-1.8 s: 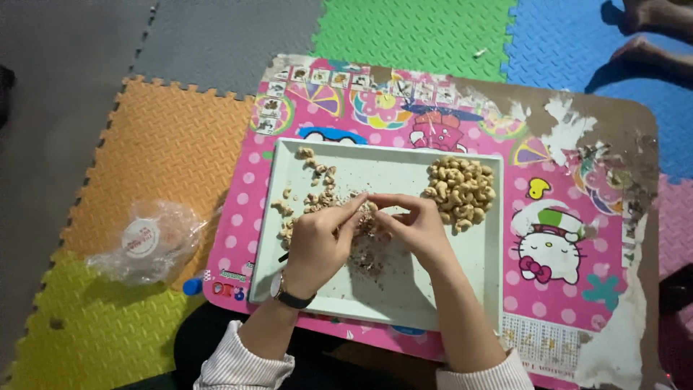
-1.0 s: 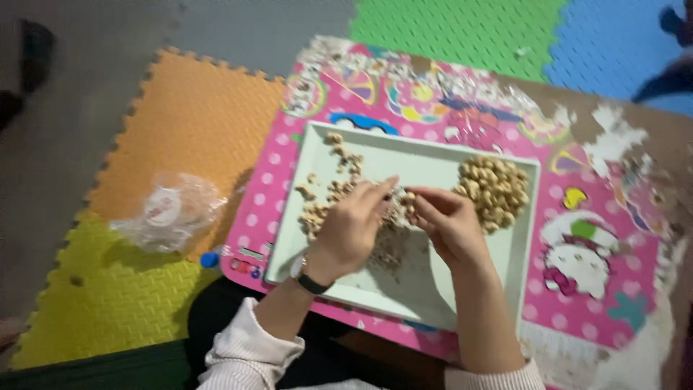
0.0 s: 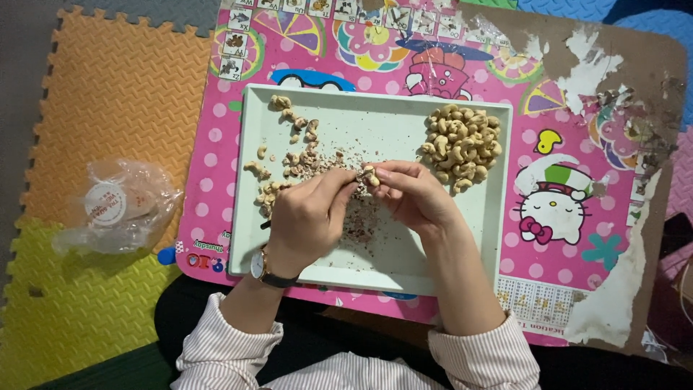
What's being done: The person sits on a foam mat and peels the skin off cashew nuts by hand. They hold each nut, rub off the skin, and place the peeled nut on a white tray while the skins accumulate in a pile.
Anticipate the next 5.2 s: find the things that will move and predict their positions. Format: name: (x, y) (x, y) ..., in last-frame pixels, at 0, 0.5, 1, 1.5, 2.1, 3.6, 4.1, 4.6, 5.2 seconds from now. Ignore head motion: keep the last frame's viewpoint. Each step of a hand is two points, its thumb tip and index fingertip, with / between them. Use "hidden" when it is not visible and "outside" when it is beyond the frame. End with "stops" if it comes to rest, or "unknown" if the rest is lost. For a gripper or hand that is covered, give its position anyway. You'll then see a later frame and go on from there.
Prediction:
cashew nut: (370, 177) (370, 172) (373, 171) (372, 171) (371, 167) (368, 168) (369, 168) (371, 163) (367, 167)
left hand: (352, 185)/(356, 182) (352, 177)/(360, 156) (356, 187)/(362, 155) (356, 187)/(364, 156) (354, 178)/(365, 152) (358, 182)/(364, 152) (356, 178)/(364, 149) (356, 178)/(360, 155) (357, 173)/(358, 160)
right hand: (381, 175)/(372, 169) (384, 171)/(375, 161) (383, 177)/(374, 161) (381, 177)/(376, 160) (382, 177)/(376, 164) (379, 178)/(379, 161) (375, 178)/(375, 163) (380, 172)/(377, 153) (377, 176)/(373, 161)

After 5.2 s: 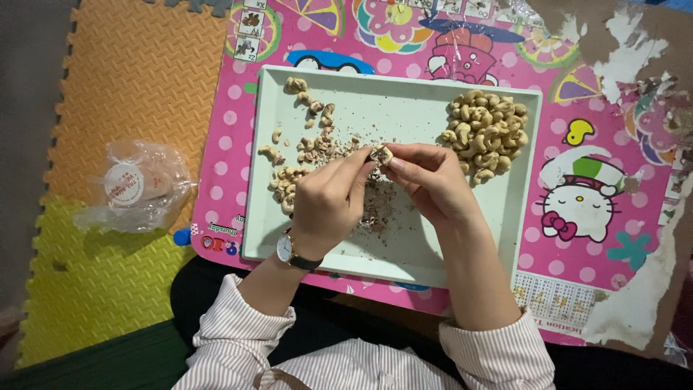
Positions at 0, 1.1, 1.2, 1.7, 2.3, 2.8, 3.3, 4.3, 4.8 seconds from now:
left hand: (372, 161)/(374, 146) (367, 167)/(376, 170) (366, 166)/(375, 166) (367, 163)/(372, 157) (371, 167)/(374, 159) (369, 169)/(376, 165) (371, 164)/(376, 157) (373, 168)/(377, 161) (371, 163)/(376, 153)
right hand: (393, 164)/(389, 148) (391, 172)/(387, 150) stops

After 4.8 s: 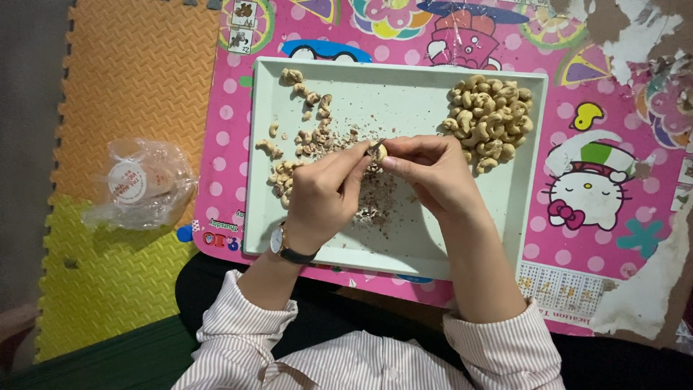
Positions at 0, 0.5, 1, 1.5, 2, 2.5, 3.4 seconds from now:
small black-handled knife: (367, 153) (367, 161) (363, 168) (367, 165) (368, 162) (362, 165) (346, 166)
left hand: (367, 154)/(372, 144) (370, 162)/(376, 151) (369, 166)/(378, 161) (373, 165)/(383, 134) stops
right hand: (387, 166)/(390, 146) (387, 166)/(390, 149) (389, 172)/(387, 154) (396, 162)/(391, 145) stops

